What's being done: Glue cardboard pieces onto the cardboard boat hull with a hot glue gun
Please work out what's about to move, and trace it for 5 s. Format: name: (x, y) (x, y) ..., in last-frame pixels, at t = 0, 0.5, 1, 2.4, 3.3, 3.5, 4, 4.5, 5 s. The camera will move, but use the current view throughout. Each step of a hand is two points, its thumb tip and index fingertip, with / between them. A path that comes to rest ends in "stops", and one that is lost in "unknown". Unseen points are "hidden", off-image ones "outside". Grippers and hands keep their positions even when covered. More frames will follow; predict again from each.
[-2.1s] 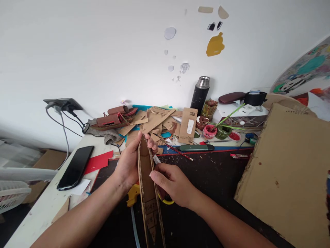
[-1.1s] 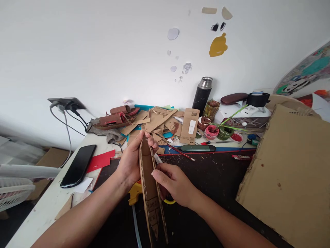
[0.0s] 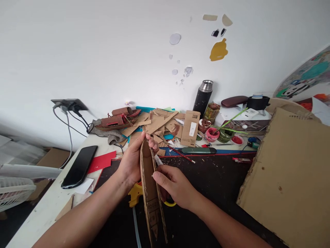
cardboard boat hull: (152, 193) (151, 191) (148, 187) (149, 186) (148, 189) (148, 190) (152, 192) (156, 191) (154, 188)
left hand: (146, 131)/(148, 138) (146, 129)/(147, 138) (144, 126)/(143, 135) (143, 128)/(144, 136) (144, 129)/(145, 137) (146, 130)/(147, 139) (152, 133)/(153, 143) stops
right hand: (152, 172)/(154, 184) (154, 171)/(156, 184) (159, 162)/(158, 172) (163, 157)/(167, 168) (153, 169)/(155, 173) (162, 161)/(158, 173) (160, 165)/(151, 170) (153, 174)/(148, 174) (148, 186)/(147, 180)

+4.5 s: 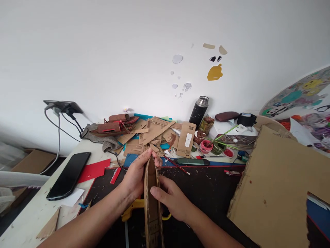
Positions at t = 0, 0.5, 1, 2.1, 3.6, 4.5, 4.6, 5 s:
cardboard boat hull: (153, 205) (151, 203) (155, 202) (159, 197) stops
left hand: (154, 148)/(154, 158) (152, 146)/(153, 155) (154, 145)/(153, 154) (148, 141)/(158, 148) (153, 149)/(157, 152) stops
right hand: (151, 188)/(144, 187) (146, 201)/(143, 193) (147, 196)/(146, 194) (152, 195)/(151, 191) (150, 194)/(148, 190) stops

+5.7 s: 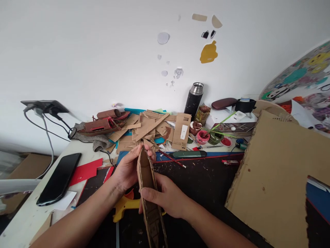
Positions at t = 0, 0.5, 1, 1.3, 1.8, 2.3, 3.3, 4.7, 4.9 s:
cardboard boat hull: (150, 198) (152, 197) (154, 198) (154, 198) (156, 199) (155, 199) (153, 191) (155, 188) (155, 188)
left hand: (143, 145)/(147, 148) (144, 146)/(147, 149) (147, 149)/(151, 153) (148, 151)/(152, 154) (150, 153)/(154, 155) (151, 152)/(154, 156) (146, 148)/(149, 152) (147, 147)/(149, 149) (147, 147)/(147, 148)
right hand: (140, 191)/(141, 189) (140, 189)/(142, 188) (144, 186)/(144, 185) (147, 184)/(144, 185) (147, 181)/(144, 184) (147, 182)/(145, 186) (146, 184)/(143, 176) (146, 181)/(144, 175) (146, 181)/(145, 175)

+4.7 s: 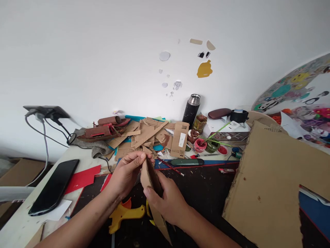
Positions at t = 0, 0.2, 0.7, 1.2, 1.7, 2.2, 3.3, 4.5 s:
right hand: (144, 189)/(143, 183) (144, 189)/(143, 183) (144, 189)/(143, 180) (144, 190)/(144, 185) (144, 190)/(143, 181) (143, 191)/(144, 182) (143, 191)/(144, 176) (143, 191)/(144, 177)

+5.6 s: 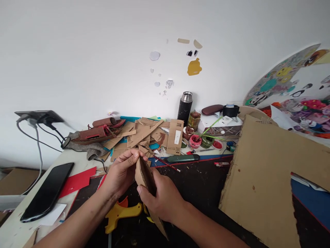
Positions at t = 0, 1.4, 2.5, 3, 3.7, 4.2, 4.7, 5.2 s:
cardboard boat hull: (150, 194) (149, 202) (148, 203) (148, 201) (149, 198) (148, 200) (148, 201) (148, 206)
left hand: (141, 154)/(141, 156) (131, 157)/(132, 156) (132, 157)/(133, 157) (132, 151)/(132, 157) (131, 153)/(136, 150) (132, 156)/(134, 152) (133, 157)/(134, 154) (133, 159)/(134, 156)
right hand: (138, 188)/(141, 177) (140, 194)/(135, 191) (135, 194)/(136, 194) (134, 195)/(137, 194) (136, 191)/(138, 191) (136, 192)/(138, 191) (134, 192)/(137, 192) (134, 197)/(136, 193)

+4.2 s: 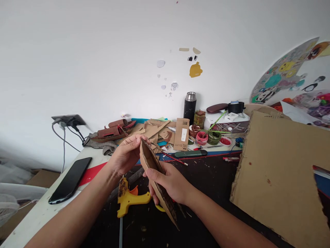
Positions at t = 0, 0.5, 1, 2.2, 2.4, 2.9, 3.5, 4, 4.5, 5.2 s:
cardboard boat hull: (156, 180) (156, 181) (156, 184) (162, 177) (160, 179) (136, 175) (136, 178) (137, 177) (143, 169) (143, 157)
left hand: (142, 140)/(144, 140) (143, 140)/(144, 141) (143, 141)/(144, 143) (156, 146)/(163, 147) (154, 144)/(162, 143) (139, 130)/(150, 135) (142, 133)/(147, 140) (143, 133)/(149, 140) (128, 130)/(141, 137) (148, 142)/(149, 130)
right hand: (145, 169)/(147, 176) (144, 170)/(146, 177) (144, 172)/(145, 177) (150, 160)/(152, 166) (150, 161)/(151, 168) (151, 160)/(146, 175) (149, 161)/(147, 175) (149, 161)/(147, 176) (135, 186)/(140, 177) (144, 170)/(141, 176)

